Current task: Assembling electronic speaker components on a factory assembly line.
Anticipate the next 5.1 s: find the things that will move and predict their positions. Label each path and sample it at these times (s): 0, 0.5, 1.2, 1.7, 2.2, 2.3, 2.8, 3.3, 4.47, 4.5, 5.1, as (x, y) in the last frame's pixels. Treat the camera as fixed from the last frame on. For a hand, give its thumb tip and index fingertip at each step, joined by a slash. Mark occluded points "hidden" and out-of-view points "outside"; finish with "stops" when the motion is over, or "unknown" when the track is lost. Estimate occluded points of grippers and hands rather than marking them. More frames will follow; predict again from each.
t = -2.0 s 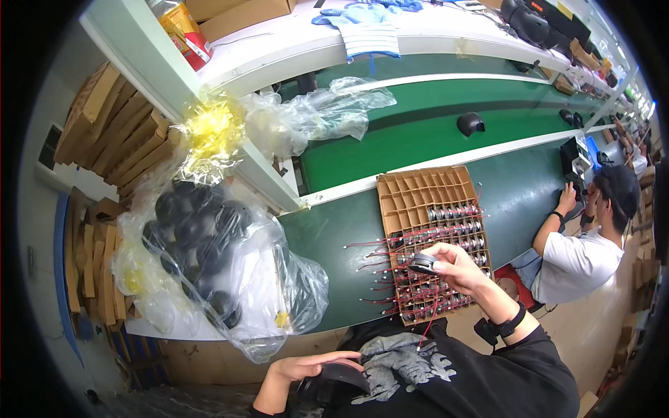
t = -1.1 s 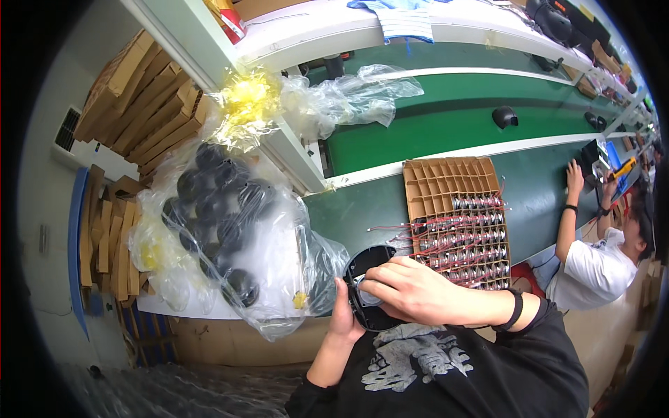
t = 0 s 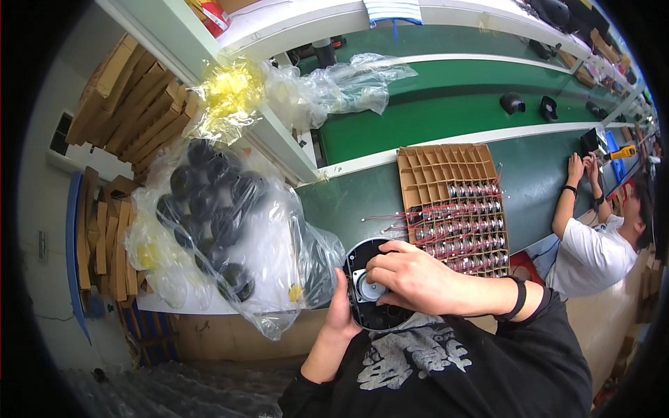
black speaker shell half with grille: (376, 284) (384, 286) (463, 206) (540, 195) (541, 197) (541, 197) hidden hidden hidden hidden hidden
speaker driver with red wire: (369, 285) (373, 289) (459, 208) (542, 196) hidden hidden hidden hidden hidden hidden hidden
black speaker shell half with grille: (236, 284) (236, 284) (236, 284) (239, 283) (280, 286) (306, 279) (358, 295) (333, 305) (278, 334) (281, 335) (350, 266)
plain black speaker shell half: (236, 278) (236, 278) (236, 278) (239, 277) (279, 271) (306, 261) (358, 266) (326, 276) (282, 305) (286, 306) (423, 200)
strip of clear yellowish tape: hidden hidden hidden hidden hidden hidden (365, 264) (342, 276) hidden hidden hidden
left hand: (333, 267)/(373, 259) (336, 270)/(373, 261) (289, 278)/(277, 274) (247, 288)/(231, 283) (265, 276)/(259, 271) (291, 267)/(284, 258) (344, 271)/(340, 253) (323, 269)/(323, 254) (292, 323)/(285, 290) (291, 324)/(289, 288) (306, 238)/(322, 251)
right hand: (388, 302)/(378, 282) (391, 303)/(379, 284) (484, 201)/(482, 193) (543, 207)/(539, 208) (520, 216)/(522, 213) (458, 247)/(456, 233) (391, 287)/(367, 279) (351, 261)/(346, 264) (291, 246)/(247, 184) (314, 304)/(247, 240) (434, 195)/(408, 190)

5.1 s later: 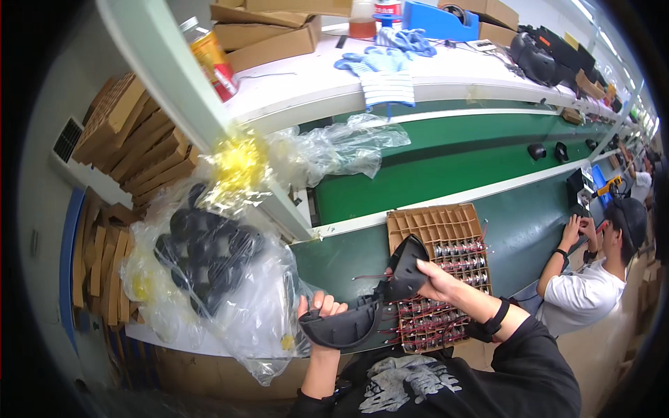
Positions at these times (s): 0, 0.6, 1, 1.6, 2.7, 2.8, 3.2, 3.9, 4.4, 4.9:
black speaker shell half with grille: (340, 326) (352, 307) (330, 307) (247, 355) (390, 353) (399, 356) (360, 346) (354, 334) (356, 352) (343, 402)
plain black speaker shell half: (406, 269) (452, 170) (473, 173) stops
speaker driver with red wire: hidden hidden hidden hidden (444, 251) (444, 251) (439, 251) (450, 243) (411, 311) (384, 356)
strip of clear yellowish tape: hidden hidden (364, 278) (243, 181) hidden hidden hidden hidden hidden hidden
left hand: (301, 296)/(315, 308) (313, 305)/(333, 298) (296, 309)/(309, 296) (227, 358)/(228, 340) (392, 346)/(393, 322) (393, 360)/(401, 335) (339, 336)/(355, 334) (323, 330)/(357, 315) (350, 371)/(349, 329) (312, 366)/(347, 372)
right hand: (417, 260)/(394, 253) (464, 164)/(455, 167) (374, 279)/(365, 273) (251, 171)/(265, 163) (401, 368)/(385, 331) (403, 365)/(386, 337) (440, 254)/(440, 249) (459, 235)/(456, 238) (424, 317)/(402, 299) (398, 352)/(376, 336)

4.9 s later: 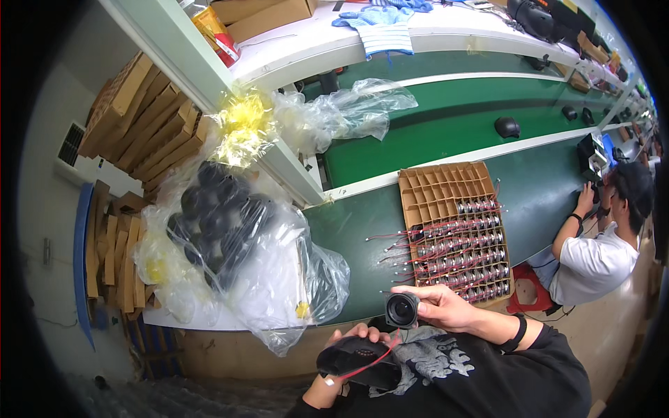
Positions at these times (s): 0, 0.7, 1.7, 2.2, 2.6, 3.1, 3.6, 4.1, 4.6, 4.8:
black speaker shell half with grille: (359, 364) (327, 346) (386, 296) (389, 291) (389, 294) (404, 295) (497, 202) (539, 212) (538, 203) (534, 203)
speaker driver with red wire: (401, 309) (429, 283) (381, 290) (384, 287) (386, 288) (402, 295) (496, 197) (541, 212) (538, 208) (536, 205)
black speaker shell half with grille: (239, 242) (239, 242) (239, 242) (239, 242) (239, 242) (239, 242) (239, 242) (239, 242) (255, 260) (304, 278)
plain black speaker shell half: hidden hidden hidden hidden hidden hidden (241, 249) (241, 249) (258, 268) (306, 293)
left hand: (326, 327)/(363, 333) (300, 331)/(346, 324) (344, 292)/(379, 278) (348, 286)/(384, 274) (346, 287)/(383, 274) (369, 274)/(411, 276) (293, 284)/(279, 280) (257, 266)/(238, 259) (263, 253)/(248, 251) (286, 270)/(284, 267)
right hand: (416, 307)/(393, 291) (440, 297)/(436, 268) (391, 314)/(383, 289) (393, 312)/(389, 288) (394, 310)/(397, 292) (420, 263)/(415, 255) (515, 203)/(513, 205) (546, 225)/(540, 230) (540, 218)/(546, 214) (499, 217)/(497, 212)

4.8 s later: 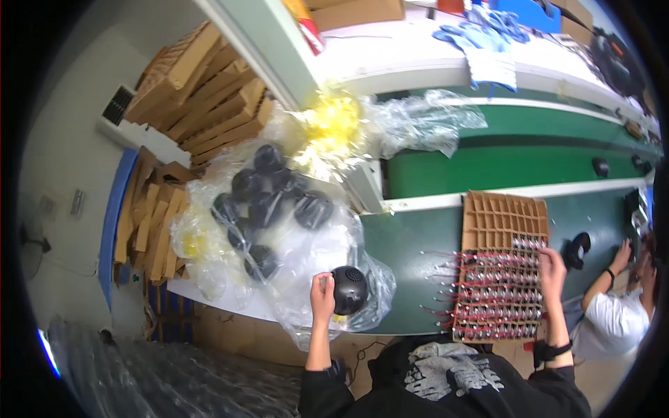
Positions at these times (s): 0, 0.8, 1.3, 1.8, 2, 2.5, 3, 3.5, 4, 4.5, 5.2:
black speaker shell half with grille: (348, 286) (401, 282) (367, 300) (372, 335) (387, 328) (430, 225) (426, 202) (396, 262) (402, 268) stops
plain black speaker shell half: (347, 301) (400, 309) (365, 330) (357, 370) (362, 370) (397, 316) (381, 319) (343, 323) (288, 326) (373, 319) (515, 240)
strip of clear yellowish tape: hidden (398, 334) (339, 148) hidden hidden hidden hidden hidden hidden hidden hidden
strip of clear yellowish tape: hidden hidden hidden hidden hidden hidden hidden hidden (379, 213) (319, 147) hidden
left hand: (332, 276)/(330, 273) (386, 288)/(373, 278) (343, 315)/(335, 302) (339, 341)/(344, 316) (337, 327)/(359, 307) (367, 306)/(378, 316) (350, 306)/(361, 316) (303, 304)/(316, 314) (268, 321)/(280, 309) (314, 296)/(328, 310) (417, 260)/(434, 253)
right hand: (544, 261)/(544, 255) (409, 340)/(408, 337) (352, 149)/(360, 141) (403, 363)/(344, 334) (410, 339)/(367, 296) (452, 211)/(431, 207) (420, 222)/(442, 180) (397, 280)/(393, 236) (390, 199)/(393, 195) (323, 146)/(355, 122) (465, 278)/(468, 240)

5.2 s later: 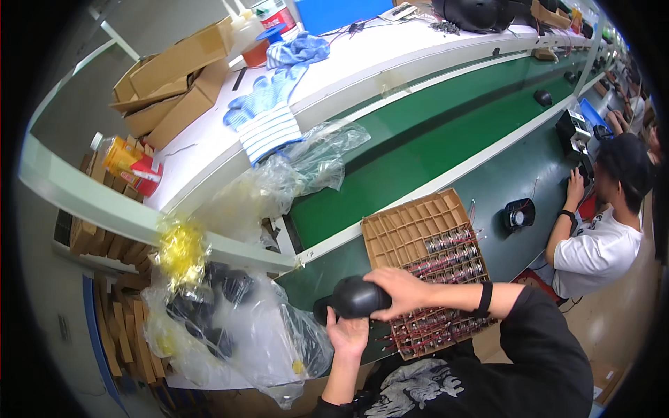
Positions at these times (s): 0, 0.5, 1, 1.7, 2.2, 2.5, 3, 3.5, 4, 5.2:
black speaker shell half with grille: (324, 310) (338, 305) (324, 304) (282, 360) (368, 407) outside (325, 406) (338, 380) (342, 381) (502, 211)
plain black speaker shell half: (360, 297) (419, 148) (430, 160) stops
speaker driver with red wire: hidden (437, 248) (435, 246) (443, 226) (429, 294) (420, 315) (427, 292) (349, 368) (352, 369) (509, 201)
left hand: (329, 306)/(343, 293) (345, 328)/(325, 301) (329, 320)/(310, 295) (265, 377)/(280, 341) (370, 416)/(350, 375) (314, 403)/(358, 385) (311, 394)/(341, 378) (314, 373)/(336, 351) (314, 368)/(347, 351) (276, 349)/(276, 344)
right hand: (376, 310)/(365, 274) (416, 147)/(434, 149) (433, 249)/(431, 241) (442, 231)/(442, 224) (434, 302)/(412, 290) (424, 323)/(403, 321) (417, 327)/(404, 305) (351, 389)/(328, 378) (357, 389)/(336, 374) (515, 215)/(514, 215)

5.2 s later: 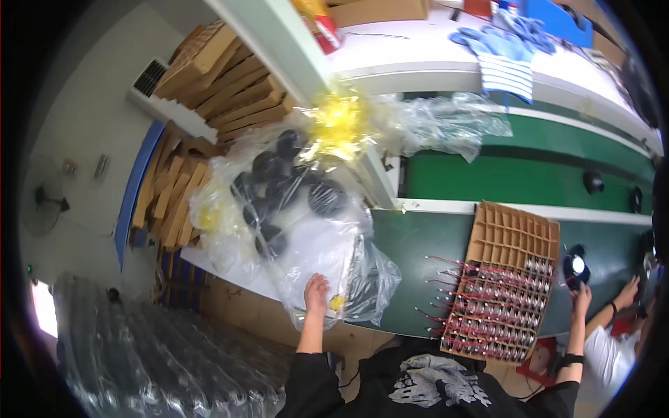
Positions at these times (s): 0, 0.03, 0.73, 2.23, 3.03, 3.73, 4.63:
black speaker shell half with grille: (575, 269) (579, 265) (591, 276) stops
round black speaker housing: (327, 198) (327, 198) (319, 200) (369, 322) (394, 317) (384, 314) (329, 312)
speaker driver with red wire: hidden hidden hidden (533, 257) (489, 273) (480, 288) (480, 288)
strip of clear yellowish tape: hidden hidden hidden hidden hidden (379, 345) (327, 219)
left hand: (318, 280)/(320, 275) (309, 281)/(310, 276) (328, 218)/(318, 203) (353, 316)/(353, 304) (375, 300)/(379, 293) (386, 297)/(380, 294) (327, 298)/(327, 295)
right hand: (578, 280)/(576, 279) (583, 280)/(581, 280) (577, 308)/(573, 310) (530, 256)/(530, 255) (495, 279)/(500, 272) (402, 367)/(391, 362) (345, 210)/(342, 213)

